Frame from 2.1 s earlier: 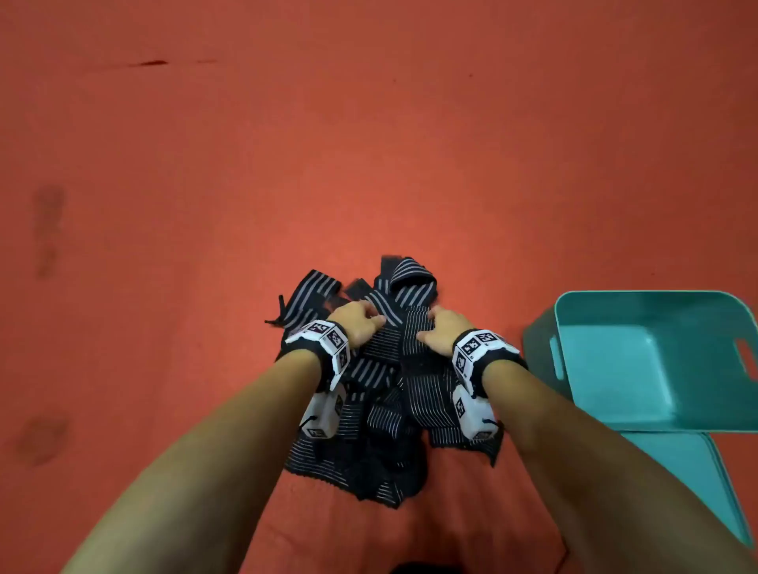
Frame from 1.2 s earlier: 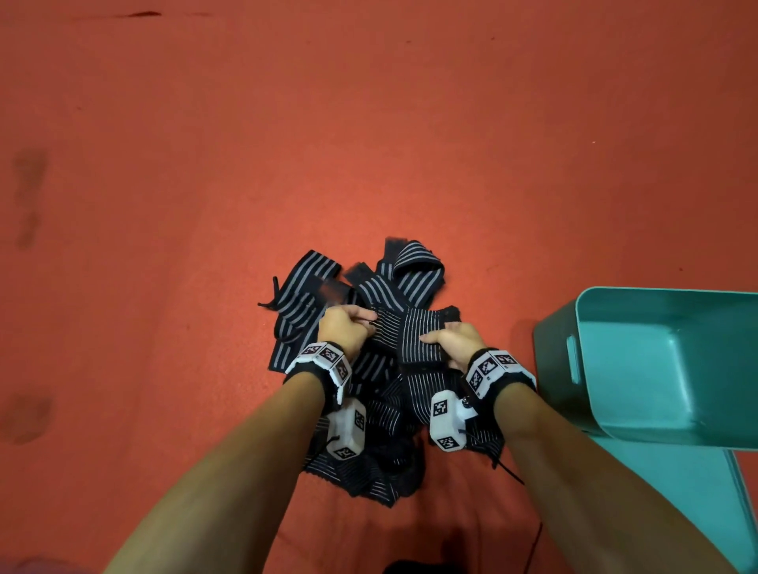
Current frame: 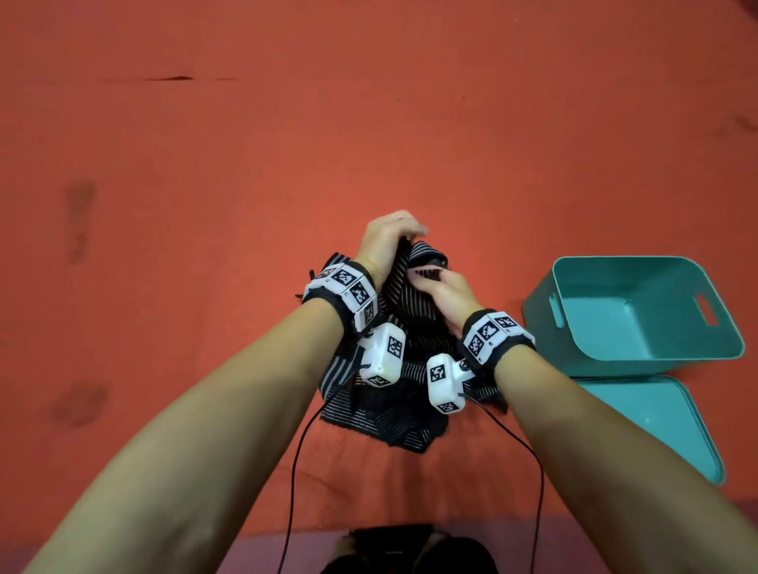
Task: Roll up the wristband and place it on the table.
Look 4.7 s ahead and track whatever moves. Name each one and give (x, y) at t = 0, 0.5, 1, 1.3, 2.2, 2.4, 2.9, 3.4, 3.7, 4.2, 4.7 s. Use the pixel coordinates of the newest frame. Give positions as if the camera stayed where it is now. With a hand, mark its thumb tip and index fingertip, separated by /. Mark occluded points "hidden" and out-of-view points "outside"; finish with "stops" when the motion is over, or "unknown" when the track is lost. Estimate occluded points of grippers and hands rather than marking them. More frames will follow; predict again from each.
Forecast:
black pinstriped wristband: (411, 290) (425, 343) (415, 338) (414, 369) (434, 389) (440, 404) (423, 394) (432, 392) (451, 384) (430, 412) (428, 406)
left hand: (419, 236)/(412, 236) (393, 328)/(401, 314) (396, 338)/(397, 319) (408, 377)/(396, 350) (387, 379)/(388, 369) (388, 393)/(405, 381) (368, 348)/(392, 348) (402, 368)/(407, 373) (372, 352)/(380, 362) (413, 379)/(409, 389) (393, 362)/(375, 376)
right hand: (405, 276)/(403, 276) (440, 297)/(430, 310) (410, 324)/(422, 304) (417, 359)/(425, 347) (496, 372)/(490, 386) (448, 390)/(439, 372) (421, 384)/(415, 379) (444, 369)/(445, 369) (483, 362)/(468, 366) (423, 391)/(417, 390) (441, 379)/(435, 380)

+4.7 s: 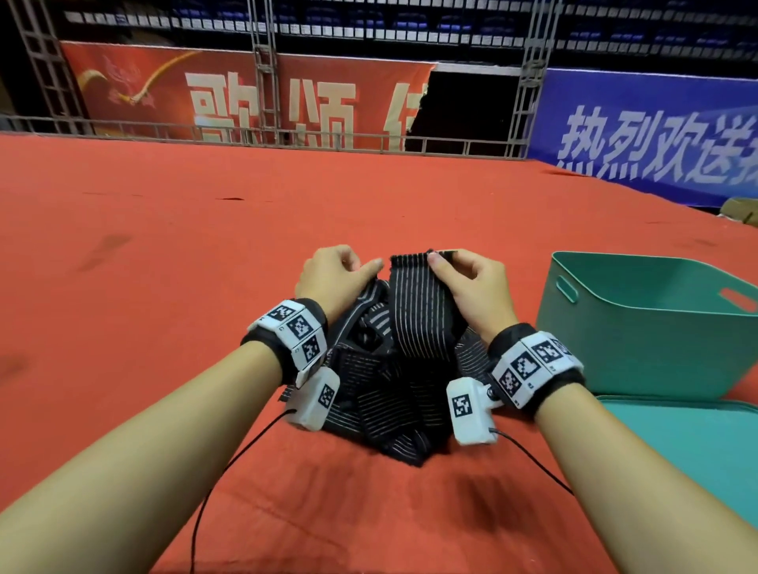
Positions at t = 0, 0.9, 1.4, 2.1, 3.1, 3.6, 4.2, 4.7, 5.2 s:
black pinstriped wristband: (420, 310) (385, 322) (426, 312) (409, 335) (399, 341) (392, 341) (390, 357) stops
left hand: (379, 258)/(358, 277) (348, 211)/(353, 196) (361, 258)/(379, 259) (391, 256)/(398, 249) (386, 262)/(393, 262) (383, 261)/(388, 261) (387, 277)/(392, 284) (388, 284)/(388, 276) (386, 285)/(394, 287)
right hand: (434, 256)/(428, 261) (403, 313)/(414, 321) (435, 259)/(421, 260) (418, 261)/(414, 258) (410, 269)/(424, 260) (417, 272)/(418, 268) (415, 295)/(405, 278) (409, 293)/(402, 283) (415, 311)/(403, 292)

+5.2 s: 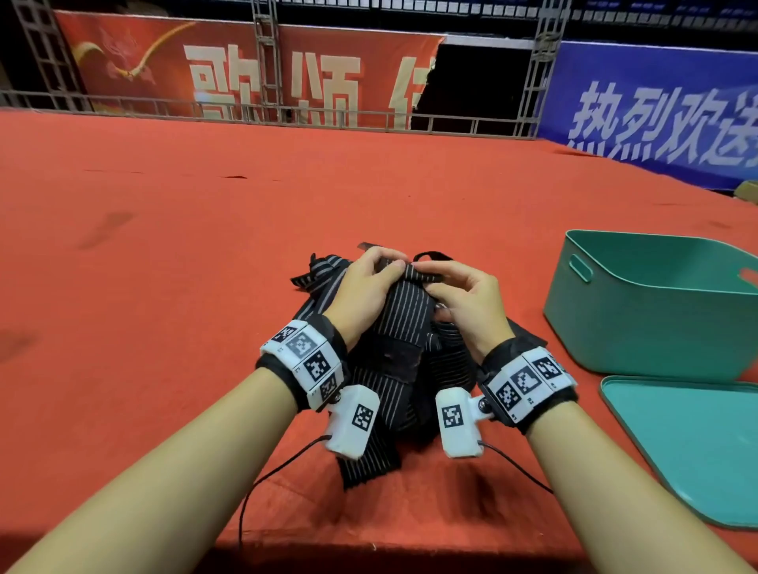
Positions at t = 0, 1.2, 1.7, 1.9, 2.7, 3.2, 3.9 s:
black pinstriped wristband: (398, 334) (400, 336) (398, 338) (400, 335) (402, 330) (398, 272) (409, 300)
left hand: (399, 261)/(407, 262) (392, 277)/(392, 264) (389, 261)/(403, 271) (384, 271)/(400, 267) (396, 251)/(404, 278) (362, 188)/(371, 196) (401, 254)/(406, 246)
right hand: (429, 287)/(416, 267) (422, 282)/(420, 273) (419, 291)/(417, 276) (423, 277)/(415, 272) (413, 291)/(406, 275) (403, 275)/(397, 278) (422, 262)/(425, 248)

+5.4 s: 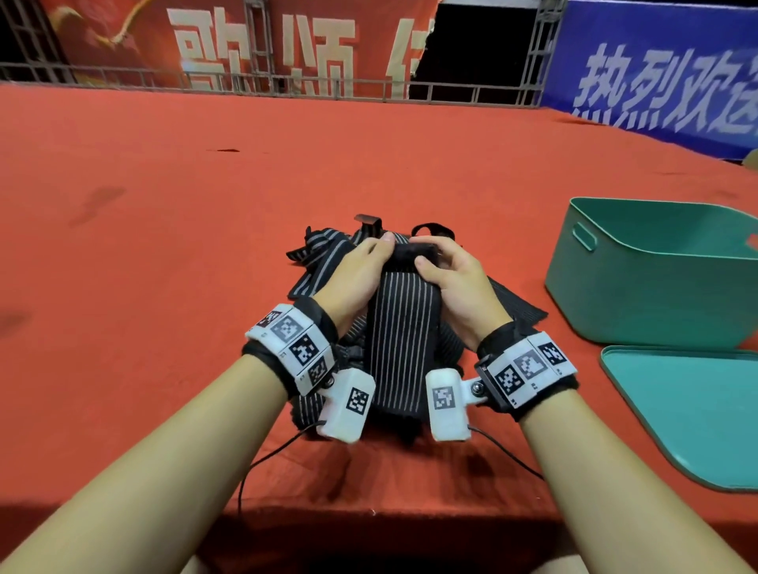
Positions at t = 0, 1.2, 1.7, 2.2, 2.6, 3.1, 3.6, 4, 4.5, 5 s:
black pinstriped wristband: (404, 314) (411, 342) (403, 364) (404, 361) (404, 361) (410, 358) (404, 359) (406, 346) stops
left hand: (392, 233)/(404, 248) (396, 295)/(407, 284) (390, 314)/(399, 325) (387, 339)/(395, 320) (380, 325)/(395, 330) (385, 334)/(396, 332) (395, 335)/(400, 330) (394, 338)/(397, 331) stops
right hand: (415, 264)/(405, 245) (426, 296)/(414, 302) (416, 341)/(414, 327) (425, 315)/(405, 325) (423, 329)/(408, 331) (412, 343)/(410, 336) (413, 341)/(408, 330) (419, 341)/(411, 330) (424, 339)/(411, 330) (410, 348)/(406, 338)

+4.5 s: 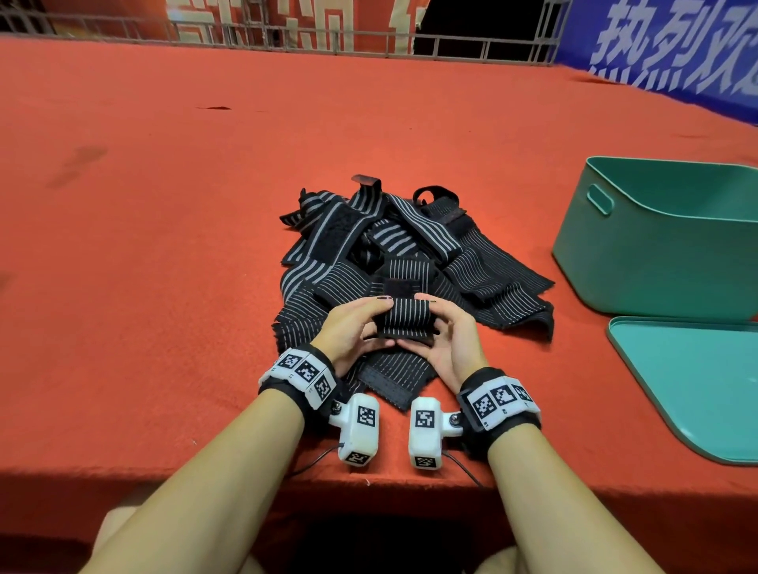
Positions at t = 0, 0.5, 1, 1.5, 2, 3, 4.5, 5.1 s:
black pinstriped wristband: (405, 317) (404, 314) (451, 262) (529, 250) (484, 256) (514, 250) (527, 252) (527, 252)
black pinstriped wristband: (495, 279) (495, 279) (495, 279) (495, 279) (495, 279) (495, 279) (449, 169) (380, 192)
left hand: (391, 301)/(398, 303) (395, 304)/(400, 305) (445, 251)/(448, 254) (527, 239)/(506, 253) (483, 235)/(453, 251) (508, 215)/(498, 220) (444, 170)/(420, 167) (373, 166)/(371, 170)
right hand: (425, 308)/(411, 298) (410, 317)/(406, 306) (468, 257)/(469, 252) (542, 243)/(548, 240) (493, 247)/(495, 261) (522, 242)/(527, 230) (428, 211)/(424, 207) (465, 263)/(472, 248)

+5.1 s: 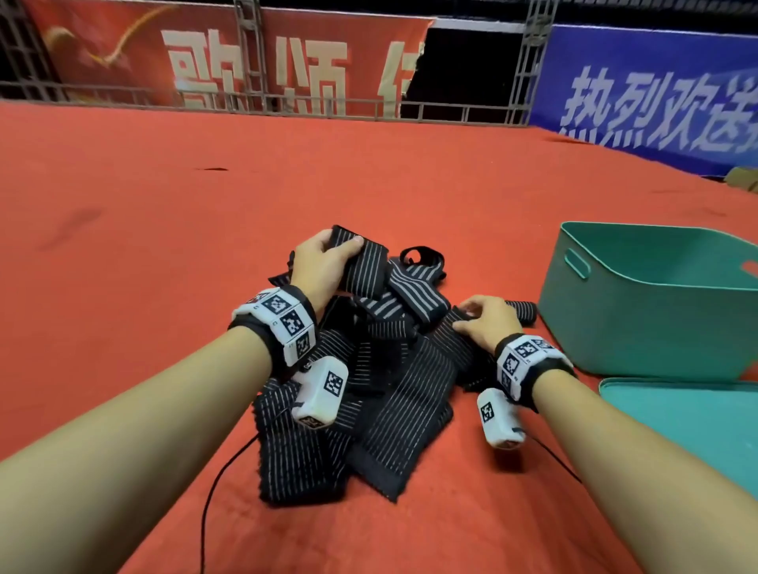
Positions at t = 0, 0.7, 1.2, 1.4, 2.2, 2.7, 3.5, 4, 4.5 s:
black pinstriped wristband: (365, 266) (350, 253) (284, 231) (359, 354) (368, 300) (362, 297) (347, 287) (388, 305) (386, 324)
pile of black striped wristbands: (367, 379) (367, 379) (367, 379) (367, 379) (351, 319) (357, 341) (357, 383) stops
left hand: (358, 240)/(357, 243) (342, 242)/(342, 233) (276, 227)/(273, 222) (363, 347)/(365, 337) (373, 310)/(360, 319) (358, 300)/(343, 293) (371, 295)/(369, 273) (358, 276)/(372, 268) (373, 290)/(377, 298)
right hand: (452, 326)/(458, 311) (402, 268)/(388, 240) (383, 425)/(403, 322) (365, 468)/(369, 365) (344, 355)/(368, 303) (356, 320)/(416, 254) (382, 315)/(377, 272) (436, 233)/(433, 236) (415, 313)/(402, 280)

